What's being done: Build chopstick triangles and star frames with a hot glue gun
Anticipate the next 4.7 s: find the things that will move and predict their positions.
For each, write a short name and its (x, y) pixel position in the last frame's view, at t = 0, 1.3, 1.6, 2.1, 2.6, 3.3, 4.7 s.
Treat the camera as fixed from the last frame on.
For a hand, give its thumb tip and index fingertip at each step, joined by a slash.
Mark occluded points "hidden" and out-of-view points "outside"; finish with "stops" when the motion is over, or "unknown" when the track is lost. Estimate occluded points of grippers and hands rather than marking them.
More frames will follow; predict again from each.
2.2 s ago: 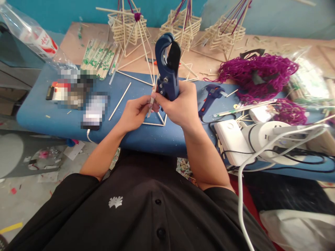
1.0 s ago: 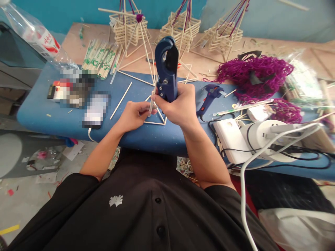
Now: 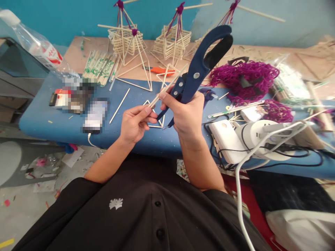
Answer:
blue pipe cutter: (196, 75) (168, 99) (168, 100) (169, 99) (187, 84) (203, 89) (187, 87)
bunch of wooden chopsticks: (161, 96) (155, 98) (155, 99) (154, 99) (162, 85) hidden (147, 96)
left hand: (156, 107)/(153, 108) (150, 107)/(149, 107) (149, 106)/(147, 110) (150, 104)/(146, 108) (160, 88)/(159, 96) unknown
right hand: (158, 90)/(164, 94) (161, 112)/(163, 111) (162, 112)/(164, 114) (163, 112)/(167, 114) (172, 100)/(181, 105) (180, 97)/(188, 110) (157, 102)/(161, 100)

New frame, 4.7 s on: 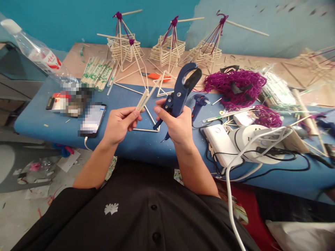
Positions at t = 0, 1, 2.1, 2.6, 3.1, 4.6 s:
blue pipe cutter: (180, 94) (197, 90) (193, 85) (194, 93) (181, 96) (165, 103)
bunch of wooden chopsticks: (142, 102) (158, 111) (157, 109) (157, 108) (146, 99) (148, 104)
left hand: (141, 110)/(142, 112) (144, 113)/(146, 109) (155, 120)/(150, 119) (151, 111)/(153, 116) (145, 105)/(140, 109) (144, 106)/(143, 116)
right hand: (152, 108)/(156, 106) (164, 103)/(167, 105) (155, 100)/(161, 102) (157, 102)/(160, 103) (165, 106)/(165, 104) (154, 116)/(164, 119)

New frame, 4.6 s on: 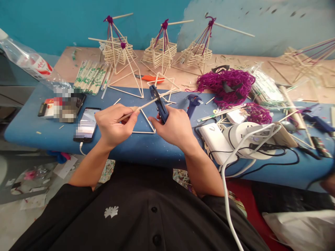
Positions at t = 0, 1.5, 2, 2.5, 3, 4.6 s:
blue pipe cutter: (159, 105) (205, 103) (208, 110) (172, 110) (168, 109) (206, 94)
bunch of wooden chopsticks: (142, 107) (186, 105) (186, 119) (124, 103) (114, 104) (115, 94)
single cut wooden chopstick: (116, 102) (116, 102) (116, 102) (116, 102) hidden (116, 95)
left hand: (139, 110)/(138, 119) (180, 107)/(179, 111) (177, 117)/(175, 122) (121, 106)/(121, 112) (111, 108)/(113, 111) (116, 102)/(119, 101)
right hand: (150, 118)/(159, 121) (181, 110)/(191, 122) (176, 112)/(189, 127) (162, 118)/(168, 125) (165, 119)/(166, 116) (227, 57)/(224, 80)

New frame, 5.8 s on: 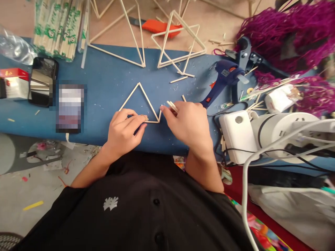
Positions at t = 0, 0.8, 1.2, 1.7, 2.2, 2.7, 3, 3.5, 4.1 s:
bunch of wooden chopsticks: (173, 107) (177, 106) (179, 118) (189, 112) (210, 128) (193, 139) (194, 134) (175, 108) (161, 106)
single cut wooden chopstick: hidden hidden hidden hidden (207, 131) (190, 141) (193, 134) (176, 106) (173, 93)
small chopstick triangle frame: (137, 109) (138, 108) (124, 100) (124, 103) stops
short chopstick offcut: (160, 114) (166, 113) (170, 115) (166, 111) hidden hidden hidden hidden hidden
left hand: (143, 122)/(148, 120) (142, 121)/(149, 123) (126, 115)/(134, 117) (134, 120)/(136, 116) (138, 127)/(134, 125) (130, 123)/(131, 125) (130, 123)/(129, 126) (120, 132)/(115, 131) (109, 120)/(90, 105)
right hand: (163, 108)/(172, 119) (166, 111)/(175, 120) (172, 119)/(171, 121) (165, 115)/(169, 117) (228, 112)/(237, 116) (223, 121)/(198, 126) (262, 141)/(191, 128) (173, 113)/(167, 111) (156, 124)/(158, 114)

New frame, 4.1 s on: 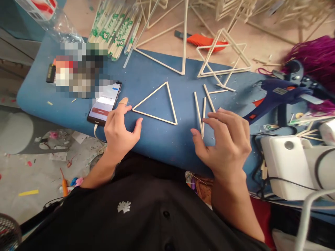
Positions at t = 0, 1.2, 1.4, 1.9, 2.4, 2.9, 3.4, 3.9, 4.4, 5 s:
small chopstick triangle frame: (159, 105) (165, 108) (165, 108) (165, 108) (165, 108) (160, 110) (156, 112) (155, 113) (156, 116) (155, 117)
left hand: (139, 118)/(129, 99) (141, 121)/(140, 111) (141, 121)/(142, 116) (140, 120)/(144, 114) (140, 120)/(142, 110) (163, 137)/(159, 121) (151, 136)/(157, 131) (150, 137)/(150, 126) (146, 139)/(147, 125) (145, 141)/(136, 120)
right hand: (190, 131)/(198, 120) (180, 129)/(181, 118) (181, 129)/(180, 118) (183, 127)/(186, 119) (185, 126)/(187, 113) (177, 147)/(169, 142) (191, 126)/(188, 127) (163, 125)/(157, 131) (159, 131)/(153, 133) (151, 135)/(147, 141)

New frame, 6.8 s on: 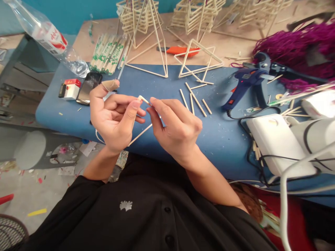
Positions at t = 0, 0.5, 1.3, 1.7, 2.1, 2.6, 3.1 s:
small chopstick triangle frame: (142, 121) (143, 118) (149, 118) (146, 114) (132, 103) (144, 103) (151, 109)
left hand: (141, 97)/(117, 87) (142, 93)/(118, 87) (148, 96)/(123, 88) (143, 94)/(118, 86) (140, 99)/(119, 94) (140, 108)/(129, 102) (144, 128)/(152, 131)
right hand: (154, 107)/(147, 105) (163, 107)/(160, 113) (160, 108)/(159, 118) (172, 107)/(173, 116) (217, 94)/(223, 110) (169, 137)/(173, 121) (187, 136)/(186, 140)

